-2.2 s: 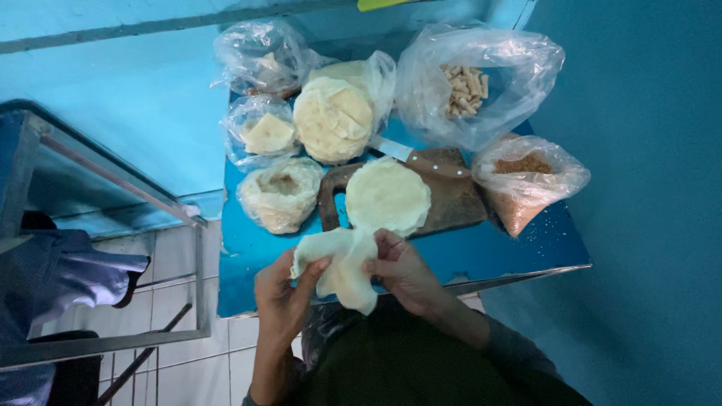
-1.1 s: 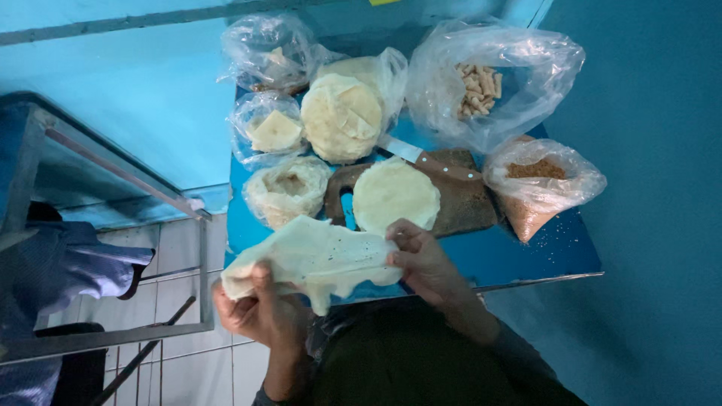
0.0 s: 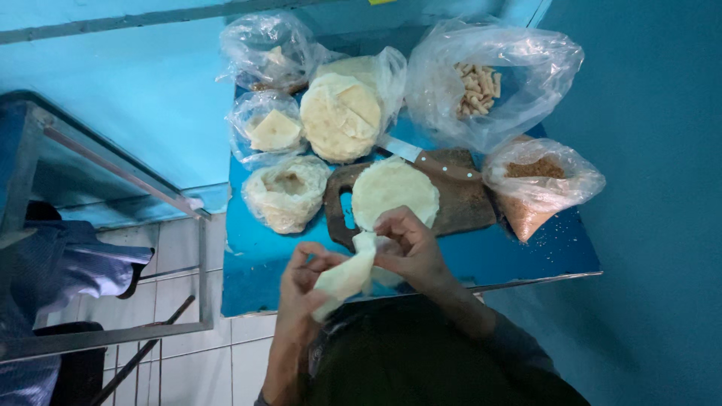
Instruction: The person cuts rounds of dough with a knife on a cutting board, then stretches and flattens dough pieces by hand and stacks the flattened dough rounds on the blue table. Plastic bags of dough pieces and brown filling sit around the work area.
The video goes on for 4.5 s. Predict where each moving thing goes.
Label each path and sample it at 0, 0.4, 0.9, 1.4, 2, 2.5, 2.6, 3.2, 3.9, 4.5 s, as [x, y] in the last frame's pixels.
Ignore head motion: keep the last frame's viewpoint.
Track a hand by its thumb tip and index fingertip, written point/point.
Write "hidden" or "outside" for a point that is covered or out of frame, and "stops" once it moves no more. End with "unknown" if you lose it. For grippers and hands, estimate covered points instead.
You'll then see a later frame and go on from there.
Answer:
thin round dough sheet: [361, 262] [373, 253] [360, 251] [401, 238] [410, 233] [407, 179] [410, 175] [395, 193] [394, 198] [391, 201]
thin round dough sheet with small holes: [344, 279] [333, 268] [335, 254] [279, 260] [305, 263] stops
left hand: [326, 295]/[323, 260] [320, 267]/[313, 261] [333, 257]/[334, 246] [244, 269]/[246, 249] [394, 257]/[385, 207] [372, 151]/[371, 149] [368, 152]/[367, 150] [372, 233]/[380, 218] [384, 258]/[381, 218] [398, 271]/[402, 220]
right hand: [374, 258]/[379, 229] [387, 256]/[380, 239] [384, 246]/[388, 236] [434, 220]/[430, 207] [415, 225]/[405, 215] [414, 145]/[414, 142] [415, 150]/[418, 145] [422, 223]/[415, 215] [437, 226]/[424, 214] [407, 171]/[404, 159]

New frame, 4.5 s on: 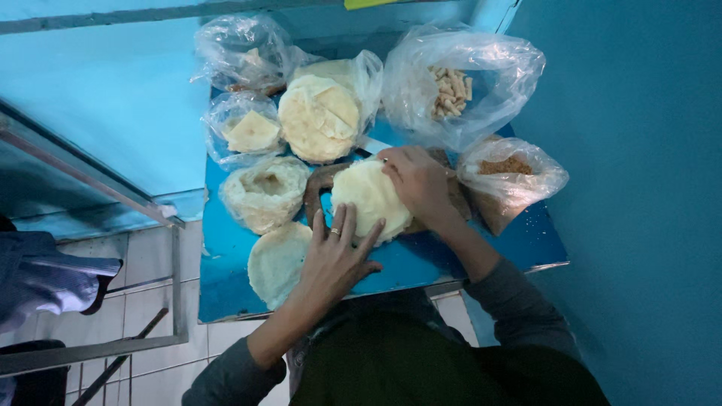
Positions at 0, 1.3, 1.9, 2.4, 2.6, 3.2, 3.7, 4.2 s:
knife with wooden handle: [400, 155] [400, 155] [400, 155] [400, 155] [400, 155] [400, 155] [404, 158] [447, 191]
thin round dough sheet with small holes: [283, 264] [314, 286] [371, 251] [377, 212] [388, 217] [375, 198] stops
left hand: [379, 269]/[382, 218] [302, 297]/[297, 294] [339, 243]/[336, 220] [346, 204]/[348, 193] [346, 191]/[347, 180] [334, 189]/[344, 167] [397, 238]/[383, 203] [377, 248]/[377, 213]
right hand: [385, 171]/[383, 158] [326, 304]/[316, 231] [402, 235]/[386, 213] [411, 212]/[400, 180] [413, 186]/[407, 156] [379, 167]/[375, 144] [405, 179]/[397, 158] [475, 225]/[470, 197]

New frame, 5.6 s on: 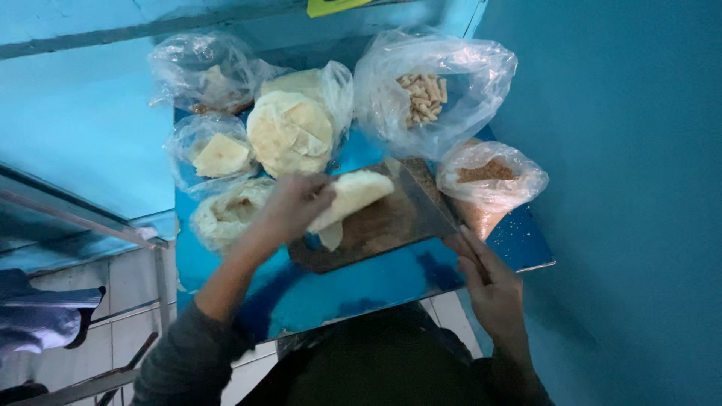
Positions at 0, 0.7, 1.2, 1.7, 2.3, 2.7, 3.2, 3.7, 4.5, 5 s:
knife with wooden handle: [442, 227] [457, 235] [424, 213] [415, 206] stops
stack of thin dough rounds: [351, 200] [349, 219] [351, 220] [355, 224] [352, 233] [352, 219] [354, 220] [354, 221] [359, 220] [351, 217]
left hand: [331, 197]/[328, 195] [366, 262]/[368, 237] [343, 217]/[328, 186] [344, 216]/[341, 199] [336, 276]/[343, 258] [332, 195]/[327, 178] [317, 194]/[311, 176] [317, 208]/[317, 184] [340, 219]/[326, 176] [343, 238]/[343, 209]
right hand: [460, 261]/[467, 228] [476, 274]/[485, 244] [431, 242]/[430, 214] [373, 220]/[367, 173] [381, 274]/[372, 268] [363, 193]/[365, 181] [363, 195]/[362, 179] [355, 203]/[353, 176] [354, 198]/[340, 173] [424, 229]/[424, 200]

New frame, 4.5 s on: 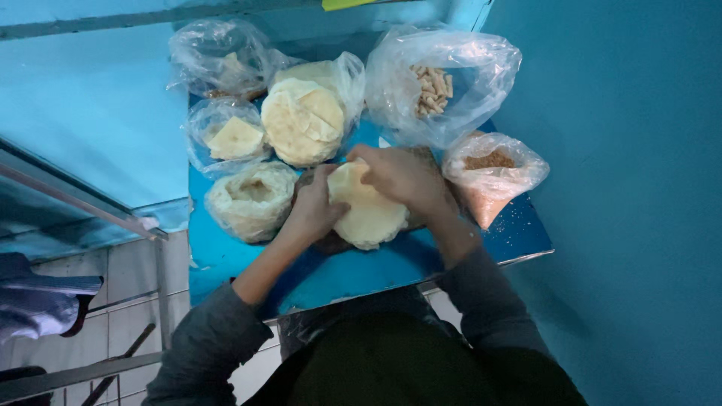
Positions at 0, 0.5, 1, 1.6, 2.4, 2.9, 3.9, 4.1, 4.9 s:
knife with wooden handle: [422, 188] [427, 191] [441, 205] [381, 230] [365, 238] [401, 236] [423, 234] [455, 213] [440, 198]
small torn dough scrap: hidden hidden hidden [314, 201] [305, 263] [206, 83] [235, 63] stops
left hand: [349, 204]/[337, 162] [352, 221]/[353, 192] [321, 218]/[322, 206] [308, 216]/[305, 209] [290, 271]/[291, 260] [203, 73]/[204, 68] [277, 161]/[261, 137] [353, 251]/[349, 220] [361, 232]/[356, 226]
right hand: [364, 182]/[352, 158] [430, 213]/[431, 186] [442, 231]/[452, 196] [396, 261]/[394, 222] [382, 269]/[378, 230] [422, 273]/[422, 237] [437, 273]/[440, 239] [461, 249]/[466, 221] [398, 225]/[391, 215]

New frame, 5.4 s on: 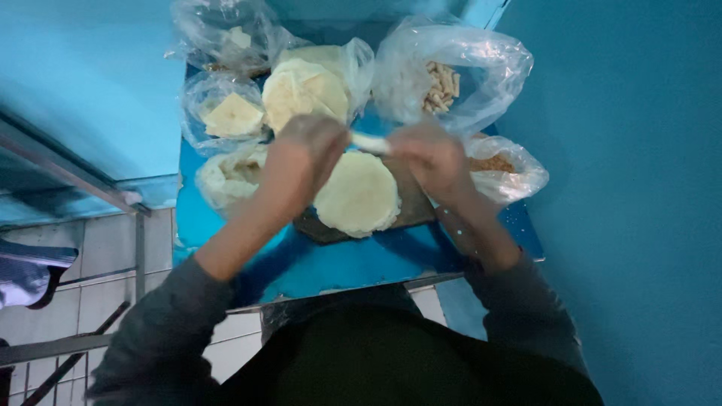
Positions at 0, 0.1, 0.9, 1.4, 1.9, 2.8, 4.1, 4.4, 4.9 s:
knife with wooden handle: [441, 205] [441, 205] [436, 195] [411, 210] [377, 217] [377, 218] [384, 220] stops
left hand: [338, 151]/[340, 143] [333, 191]/[337, 181] [339, 228]/[344, 213] [340, 234]/[348, 215] [342, 236]/[348, 219] [318, 206]/[364, 164] [329, 214]/[375, 176] stops
right hand: [395, 153]/[388, 142] [384, 194]/[373, 178] [435, 236]/[438, 199] [415, 244]/[420, 206] [379, 252]/[383, 216] [377, 256]/[383, 220] [388, 270]/[387, 227] stops

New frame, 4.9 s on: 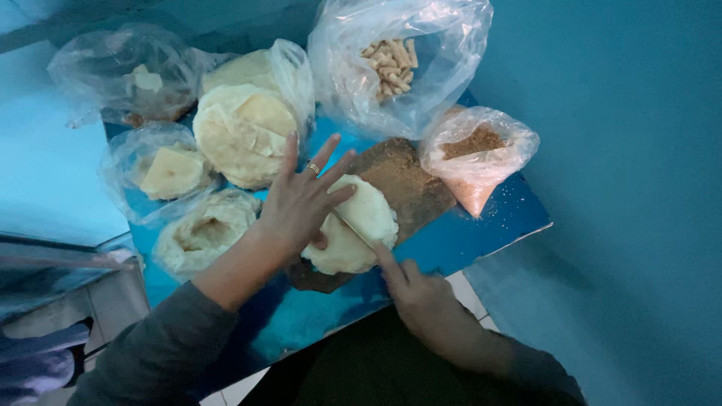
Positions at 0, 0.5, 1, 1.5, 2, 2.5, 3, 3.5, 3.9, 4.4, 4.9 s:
knife with wooden handle: [375, 249] [379, 254] [376, 251] [379, 253] [418, 274] [403, 254] [368, 237] [366, 235] [415, 281] [479, 283] [429, 194]
left hand: [315, 246]/[350, 190] [317, 244]/[352, 189] [316, 241]/[351, 187] [316, 243]/[349, 187] [316, 242]/[349, 186] [312, 244]/[350, 184] [316, 243]/[349, 185] [314, 240]/[347, 183] [314, 240]/[346, 182] [311, 238]/[345, 176] [314, 241]/[333, 190]
right hand: [395, 285]/[379, 243] [406, 289]/[384, 248] [399, 285]/[379, 244] [399, 285]/[384, 247] [447, 312]/[428, 270] [419, 283]/[408, 246] [388, 269]/[370, 224] [386, 260]/[365, 220] [431, 323]/[417, 277] [509, 315]/[496, 274] [430, 223]/[427, 193]

